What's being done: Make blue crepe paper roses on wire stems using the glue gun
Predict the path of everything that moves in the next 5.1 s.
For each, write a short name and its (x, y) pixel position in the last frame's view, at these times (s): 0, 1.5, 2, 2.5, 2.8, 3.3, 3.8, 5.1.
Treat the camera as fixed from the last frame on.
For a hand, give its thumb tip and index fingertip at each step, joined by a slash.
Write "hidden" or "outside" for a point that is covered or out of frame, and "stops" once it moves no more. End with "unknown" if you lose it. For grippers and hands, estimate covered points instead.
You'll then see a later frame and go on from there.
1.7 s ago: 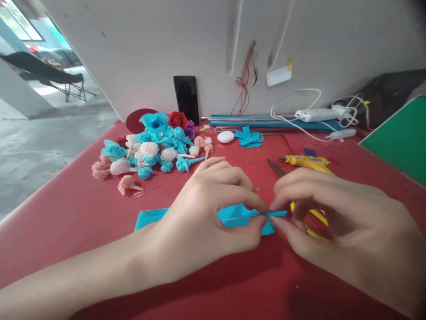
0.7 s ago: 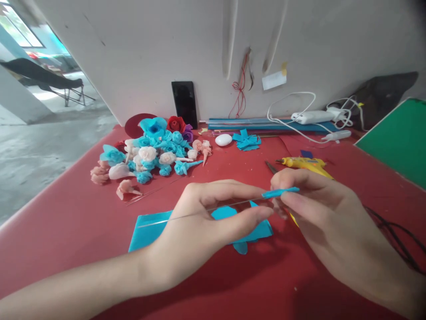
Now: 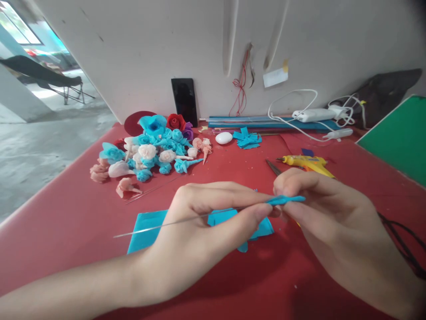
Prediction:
wire stem with blue crepe paper tip: (223, 212) (217, 224) (234, 216) (234, 217) (234, 211) (227, 209) (228, 208) (233, 208)
yellow hot glue gun: (310, 164) (310, 164) (310, 164) (310, 164) (310, 164) (310, 164) (310, 164) (353, 151)
left hand: (267, 212)/(288, 229) (274, 221)/(302, 228) (279, 225)/(300, 246) (280, 226)/(299, 231) (272, 215)/(307, 217) (265, 211)/(294, 225) (267, 211)/(296, 226) (258, 206)/(261, 220)
right hand: (272, 202)/(283, 209) (273, 223)/(290, 213) (273, 230)/(296, 225) (285, 224)/(297, 227) (281, 212)/(292, 217) (262, 214)/(280, 211) (263, 214)/(281, 210) (343, 171)/(333, 169)

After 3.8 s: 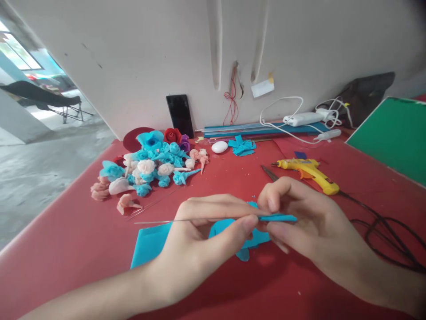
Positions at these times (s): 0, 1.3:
wire stem with blue crepe paper tip: (223, 219) (232, 217)
yellow hot glue gun: (308, 171) (338, 155)
left hand: (258, 220)/(283, 232) (255, 213)/(259, 227)
right hand: (256, 222)/(272, 217) (332, 173)/(323, 172)

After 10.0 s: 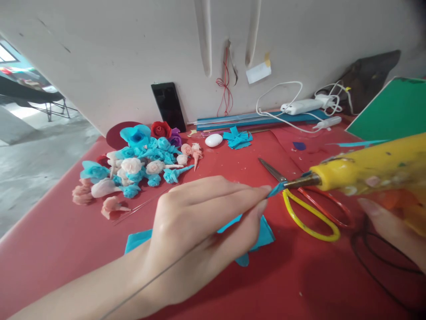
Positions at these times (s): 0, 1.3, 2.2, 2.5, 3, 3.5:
wire stem with blue crepe paper tip: (213, 236) (233, 199) (224, 205) (224, 206) (224, 208) (228, 210)
left hand: (261, 205)/(277, 209) (254, 204)/(261, 221) (276, 213)/(301, 262) (274, 209)/(299, 253) (275, 210)/(293, 267) (278, 211)/(304, 268)

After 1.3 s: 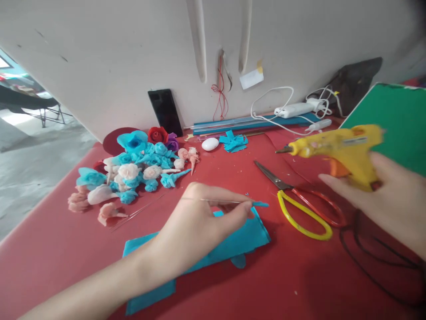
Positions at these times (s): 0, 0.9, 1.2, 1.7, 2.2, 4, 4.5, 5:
wire stem with blue crepe paper tip: (228, 202) (217, 207) (216, 208) (217, 210) (221, 211) (232, 220) (249, 230) (229, 220)
left hand: (248, 206)/(254, 222) (264, 213)/(285, 257) (262, 210)/(283, 249) (262, 211)/(277, 262) (265, 211)/(287, 262) (272, 224)/(300, 259) (271, 245)/(311, 240) (266, 233)/(293, 239)

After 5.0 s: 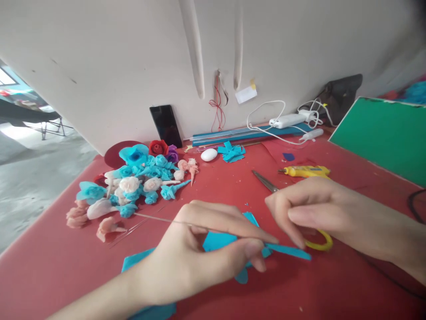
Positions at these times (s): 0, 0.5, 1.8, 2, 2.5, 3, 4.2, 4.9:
wire stem with blue crepe paper tip: (230, 234) (238, 234) (243, 245) (244, 246) (248, 248) (249, 247) (239, 230) (257, 261)
left hand: (264, 246)/(289, 252) (258, 245)/(273, 257) (258, 266)/(268, 283) (257, 269)/(267, 283) (256, 276)/(271, 286) (253, 274)/(269, 287) (263, 241)/(276, 249) (275, 280)/(269, 306)
right hand: (274, 218)/(301, 253) (264, 255)/(279, 300) (275, 298)/(269, 315) (272, 290)/(270, 313) (269, 292)/(257, 309) (267, 291)/(252, 313) (249, 199)/(249, 210) (255, 248)/(240, 247)

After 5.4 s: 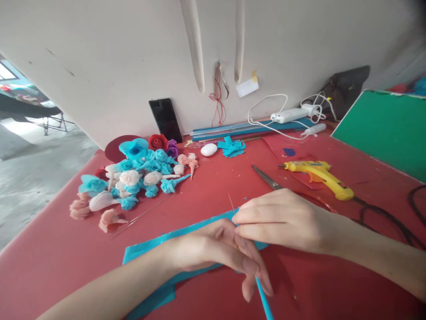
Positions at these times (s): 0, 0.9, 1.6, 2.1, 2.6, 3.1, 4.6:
wire stem with blue crepe paper tip: (250, 256) (264, 158) (251, 170) (252, 170) (262, 165) (275, 177) (260, 183)
left hand: (258, 273)/(268, 287) (209, 170)/(205, 177) (214, 175)/(217, 176) (206, 184)/(223, 170) (220, 202)/(242, 197) (231, 217)/(254, 220) (244, 234)/(241, 239)
right hand: (254, 235)/(244, 239) (253, 170)/(254, 171) (247, 178)/(246, 176) (248, 175)/(249, 176) (258, 166)/(259, 173) (247, 197)/(244, 193) (230, 202)/(234, 207)

